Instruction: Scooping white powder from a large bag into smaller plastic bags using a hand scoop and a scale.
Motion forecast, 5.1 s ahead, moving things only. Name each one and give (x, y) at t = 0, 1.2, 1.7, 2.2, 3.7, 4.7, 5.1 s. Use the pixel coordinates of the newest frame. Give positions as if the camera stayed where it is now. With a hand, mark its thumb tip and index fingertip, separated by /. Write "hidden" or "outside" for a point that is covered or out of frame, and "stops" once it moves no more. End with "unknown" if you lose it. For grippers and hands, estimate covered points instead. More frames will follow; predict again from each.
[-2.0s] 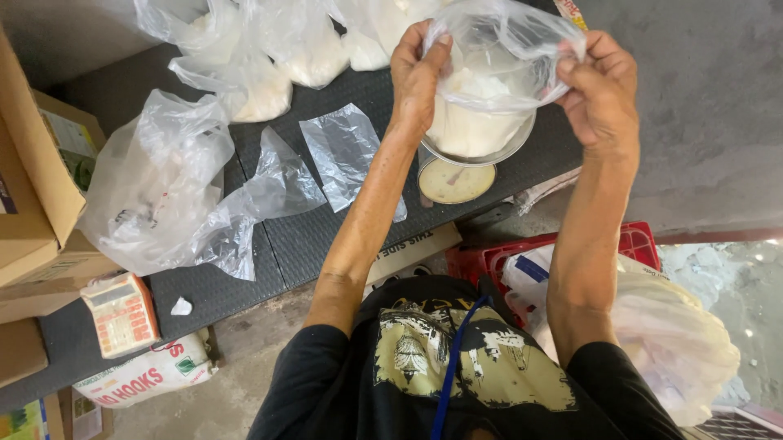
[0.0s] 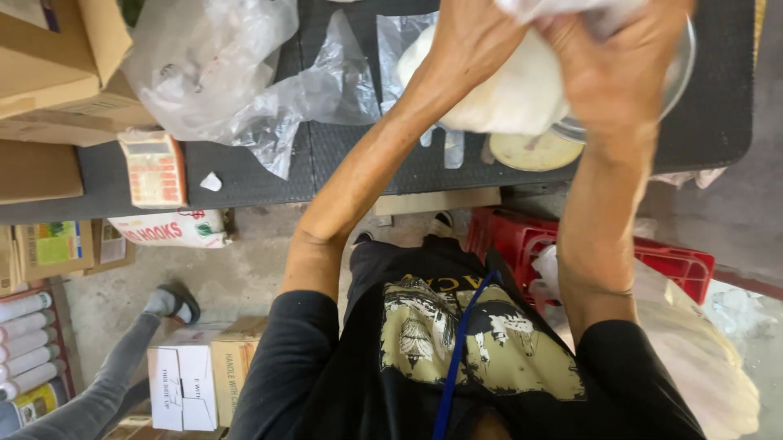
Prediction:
small plastic bag of white powder: (502, 83) (363, 124) (379, 131) (373, 131) (379, 140) (376, 114) (382, 115)
left hand: outside (405, 122)/(410, 107) (366, 174)/(339, 104) (405, 133)/(402, 111) (389, 130)/(387, 119) (381, 124)/(381, 119) (396, 124)/(399, 117)
right hand: (539, 22)/outside (351, 140)/(400, 104) (365, 127)/(398, 111) (358, 128)/(373, 100) (424, 178)/(414, 180) (400, 180)/(392, 181) (364, 91)/(401, 79)

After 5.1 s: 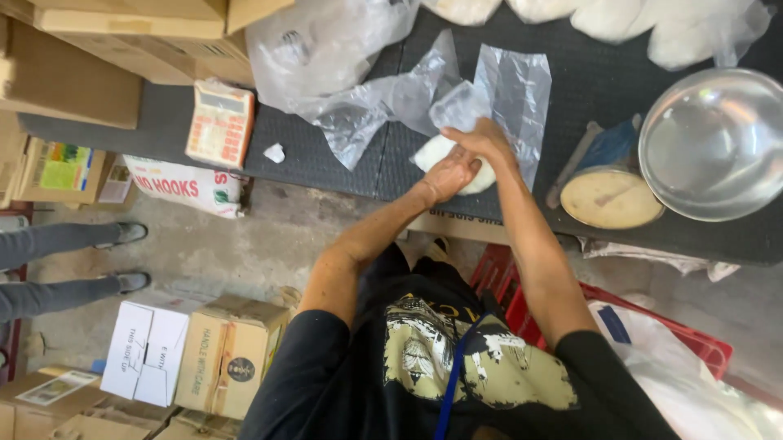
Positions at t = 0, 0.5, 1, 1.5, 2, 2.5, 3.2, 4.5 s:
small plastic bag of white powder: (453, 159) (487, 176) (483, 189) (480, 180) (491, 184) (487, 183) (490, 174) (532, 175)
clear plastic bag with handles: (514, 98) (514, 98) (514, 98) (514, 98) (514, 98) (514, 98) (514, 98) (519, 118)
left hand: (465, 172)/(471, 166) (485, 174)/(485, 168) (474, 164)/(474, 155) (476, 158)/(478, 150) (488, 167)/(487, 165) (482, 170)/(477, 172) (486, 162)/(481, 167) (490, 162)/(497, 157)
right hand: (445, 133)/(477, 130) (492, 137)/(491, 134) (486, 170)/(491, 166) (480, 162)/(496, 150) (496, 168)/(523, 147) (493, 171)/(496, 155) (492, 172)/(501, 156) (525, 213)/(529, 213)

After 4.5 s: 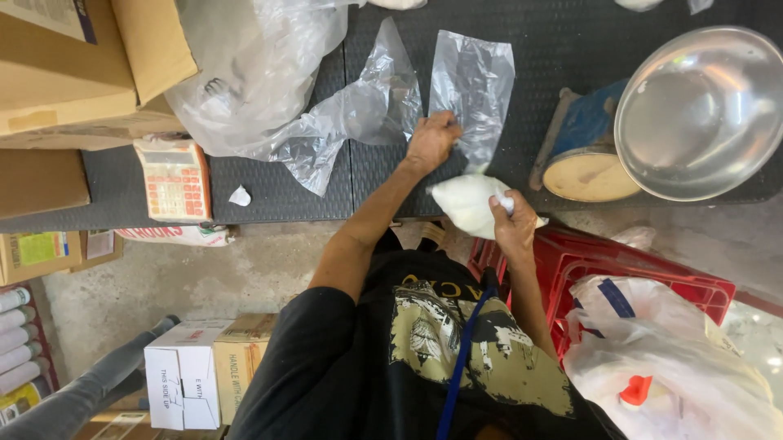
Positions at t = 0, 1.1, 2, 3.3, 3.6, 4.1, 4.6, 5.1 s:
small plastic bag of white powder: (472, 203) (509, 172) (479, 263) stops
clear plastic bag with handles: (471, 92) (444, 96) (420, 118) (431, 178) (425, 213) (404, 187) (414, 211) (400, 207)
left hand: (451, 142)/(457, 136) (416, 128)/(421, 120) (398, 107)/(390, 105) (368, 159)/(373, 153) (425, 189)/(392, 128) (360, 131)/(364, 130) (376, 153)/(375, 140) (378, 167)/(378, 146)
right hand: (492, 199)/(496, 198) (522, 160)/(528, 157) (437, 175)/(455, 141) (515, 107)/(502, 114) (472, 117)/(467, 129) (458, 148)/(460, 146) (489, 139)/(480, 119) (450, 187)/(452, 160)

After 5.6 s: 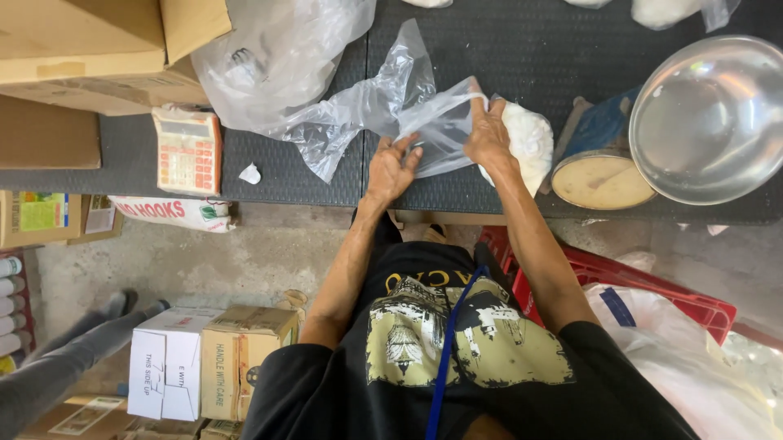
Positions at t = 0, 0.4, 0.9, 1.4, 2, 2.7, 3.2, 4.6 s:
small plastic bag of white powder: (524, 144) (502, 145) (494, 181) (469, 213) (434, 149) (453, 135) (461, 141) (448, 149)
clear plastic bag with handles: (440, 130) (427, 130) (434, 125) (470, 119) (455, 149) (460, 136) (462, 147) (456, 146)
left hand: (419, 152)/(417, 135) (390, 153)/(382, 135) (413, 159)/(391, 121) (444, 175)/(437, 134) (421, 170)/(422, 152) (440, 154)/(446, 148) (431, 156)/(435, 143) (423, 152)/(430, 134)
right hand: (472, 144)/(473, 82) (500, 163)/(546, 124) (516, 165)/(522, 158) (497, 183)/(500, 176) (489, 128)/(491, 123) (461, 150)/(468, 143) (496, 145)/(522, 123) (463, 144)/(455, 137)

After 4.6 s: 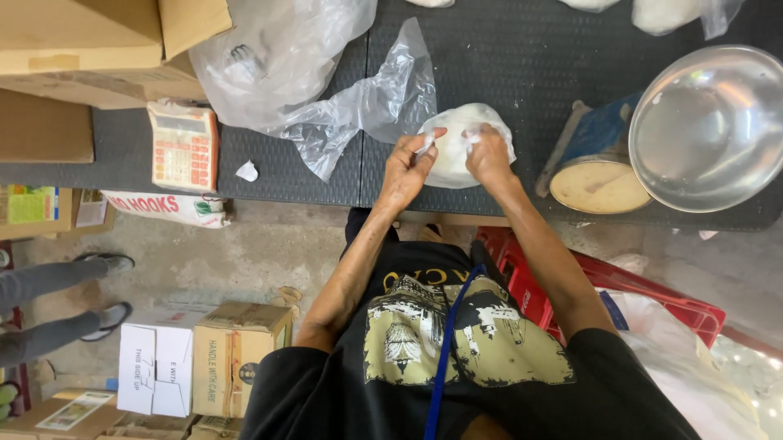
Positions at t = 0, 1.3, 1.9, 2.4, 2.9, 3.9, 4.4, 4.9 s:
small plastic bag of white powder: (460, 147) (444, 86) outside (441, 82) stops
clear plastic bag with handles: (465, 144) (449, 62) outside (443, 86) stops
crumpled clear plastic bag: (367, 104) (367, 104) (367, 104) (381, 117) (415, 161) (422, 124) (447, 129) (454, 153)
left hand: (434, 150)/(441, 131) (441, 70)/(450, 64) outside (368, 108)/(378, 94) (396, 135)/(406, 139) (479, 198)/(475, 171) (434, 166)/(440, 168) (412, 161)/(418, 156)
right hand: (471, 143)/(462, 135) (508, 92)/(507, 87) outside (443, 111)/(457, 69) (474, 146)/(473, 135) (485, 177)/(485, 169) (502, 183)/(493, 174) (517, 194)/(504, 194)

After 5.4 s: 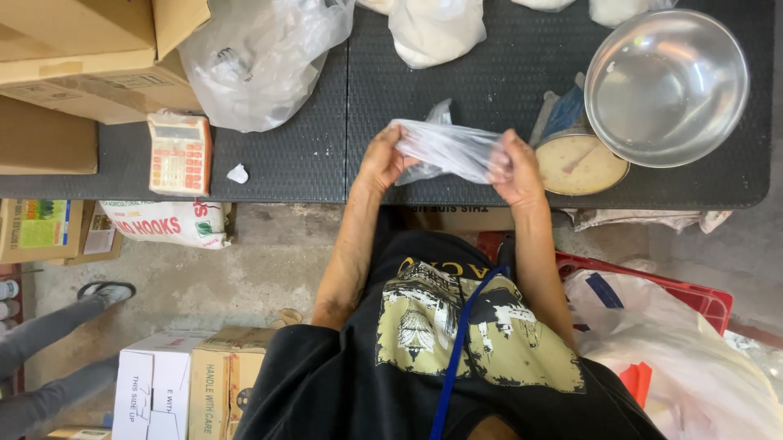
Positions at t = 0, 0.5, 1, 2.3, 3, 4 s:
crumpled clear plastic bag: (447, 149) (456, 156) (454, 151) (448, 165) (448, 151) (434, 141)
left hand: (397, 125)/(412, 125) (435, 175)/(435, 168) (435, 132)/(441, 133) (416, 164)/(414, 156) (413, 158)/(414, 148) (406, 152)/(414, 118)
right hand: (520, 131)/(511, 151) (511, 136)/(495, 135) (469, 154)/(462, 157) (488, 144)/(482, 132) (470, 171)/(476, 129) (463, 147)/(446, 132)

